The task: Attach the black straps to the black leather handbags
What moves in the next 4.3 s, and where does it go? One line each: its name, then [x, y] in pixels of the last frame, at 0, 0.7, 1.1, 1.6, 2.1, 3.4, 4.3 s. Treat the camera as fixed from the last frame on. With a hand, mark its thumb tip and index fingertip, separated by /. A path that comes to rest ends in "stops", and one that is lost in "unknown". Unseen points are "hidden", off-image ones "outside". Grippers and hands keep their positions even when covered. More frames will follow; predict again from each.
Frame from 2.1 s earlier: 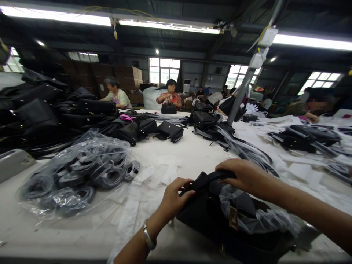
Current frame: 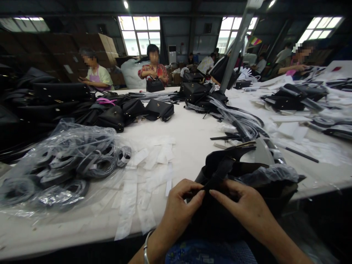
black leather handbag: [242, 198] [240, 192] [240, 189] [249, 195] [265, 197] [295, 215] [281, 206]
black strap in plastic wrap: [264, 175] [261, 173] [261, 172] [266, 173] [293, 179] [328, 161] [302, 144]
left hand: [204, 191]/[207, 191] [207, 190]/[203, 187] [209, 191]/[204, 191] [206, 189]/[204, 188] [232, 167]/[226, 163] [272, 183]/[254, 194] [261, 184]/[244, 157]
right hand: [211, 190]/[210, 187] [211, 189]/[212, 187] [213, 191]/[214, 191] [215, 193]/[210, 188] [231, 186]/[216, 176] [310, 160]/[266, 146] [265, 175]/[242, 156]

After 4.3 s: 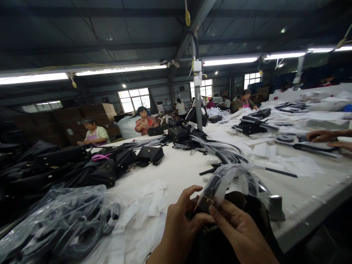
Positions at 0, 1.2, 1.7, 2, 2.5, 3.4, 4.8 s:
black leather handbag: [228, 231] [233, 235] [231, 244] [223, 223] [210, 203] [216, 203] [211, 208]
black strap in plastic wrap: [227, 175] [228, 177] [224, 188] [212, 162] [205, 155] [207, 156] [203, 160]
small translucent plastic sleeve: hidden hidden hidden hidden hidden [165, 225] outside
left hand: [213, 214]/[202, 192] [203, 203]/[203, 199] [184, 206]/[190, 219] [172, 185]/[179, 196] [190, 193]/[191, 186] [168, 226]/[169, 221] outside
right hand: [208, 205]/[199, 191] [241, 175]/[235, 183] [252, 181]/[244, 182] [237, 155]/[233, 163] [231, 188]/[228, 184] [194, 253]/[193, 251] [191, 258]/outside

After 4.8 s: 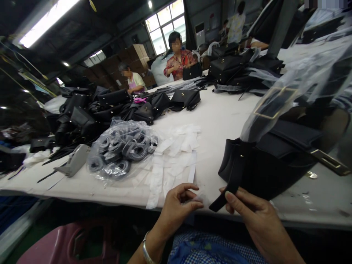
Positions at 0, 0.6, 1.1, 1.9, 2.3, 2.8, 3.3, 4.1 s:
black leather handbag: [272, 161] [270, 159] [273, 156] [278, 155] [274, 151] [268, 156] [267, 162] [271, 160]
black strap in plastic wrap: [291, 84] [286, 82] [294, 80] [294, 78] [281, 76] [292, 85] [299, 91] [308, 91]
small translucent plastic sleeve: [199, 200] [201, 207] [202, 212] [215, 194] [227, 180] [231, 181] [235, 175] [236, 189]
left hand: [202, 205]/[198, 190] [206, 212]/[200, 194] [207, 205]/[202, 191] [224, 179]/[219, 174] [230, 156]/[224, 151] [229, 172]/[230, 175] [234, 183]/[246, 181] [241, 209]/[243, 214]
right hand: [225, 195]/[228, 212] [218, 188]/[221, 204] [220, 190]/[222, 206] [239, 184]/[233, 175] [231, 167]/[229, 169] [232, 171]/[234, 175] [241, 169]/[238, 184] [243, 172]/[236, 181]

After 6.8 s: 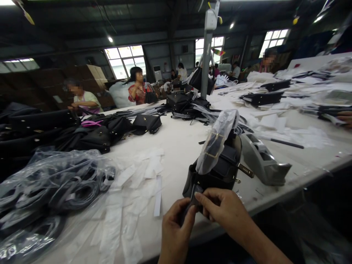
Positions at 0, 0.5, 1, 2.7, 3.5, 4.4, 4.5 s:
black strap in plastic wrap: [221, 131] [220, 134] [225, 138] hidden [222, 129] stops
small translucent plastic sleeve: [193, 199] [195, 199] [200, 205] hidden hidden hidden hidden
right hand: [195, 193]/[202, 211] [200, 198]/[195, 210] [199, 205]/[189, 204] unknown

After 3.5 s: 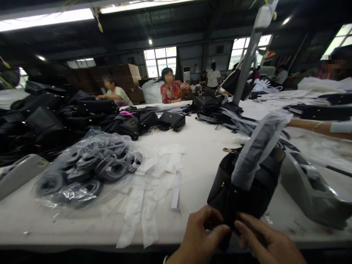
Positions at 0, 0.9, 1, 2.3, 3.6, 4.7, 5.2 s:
black strap in plastic wrap: [263, 139] [262, 143] [262, 142] [256, 143] [263, 133] [262, 135] [261, 141]
small translucent plastic sleeve: hidden [182, 164] [182, 166] [216, 206] [199, 242] [202, 236] [225, 209]
left hand: [227, 229]/[224, 227] [190, 166]/[186, 164] [190, 173]/[186, 168] [218, 210]/[218, 213] [199, 247]/[195, 238] [210, 212]/[210, 217] [227, 187]/[228, 192]

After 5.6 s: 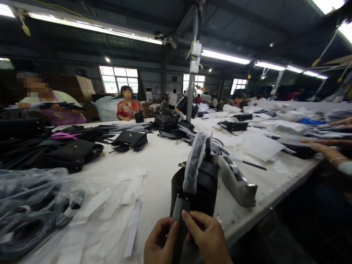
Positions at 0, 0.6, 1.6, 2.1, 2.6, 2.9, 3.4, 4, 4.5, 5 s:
black leather handbag: [196, 187] [196, 189] [198, 200] [197, 199] [197, 199] [197, 198] [194, 199] [196, 194] [196, 195] [196, 197]
black strap in plastic wrap: [197, 154] [201, 158] [198, 163] [200, 162] [201, 162] [201, 161] [204, 165] [201, 167] [201, 168] [211, 167]
small translucent plastic sleeve: [179, 224] [181, 221] [180, 228] [180, 229] [180, 230] [180, 231] [179, 236] [184, 234] [185, 236] [188, 232]
left hand: [179, 224]/[178, 227] [177, 240]/[185, 225] [185, 237]/[181, 232] unknown
right hand: [182, 212]/[183, 231] [180, 219]/[181, 239] [246, 175]/[245, 176] [254, 175]/[250, 176] [253, 199]/[253, 200] [226, 223]/[224, 228] [184, 231]/[187, 249] [186, 235]/[181, 230] [184, 228]/[175, 231] [181, 228]/[170, 232]

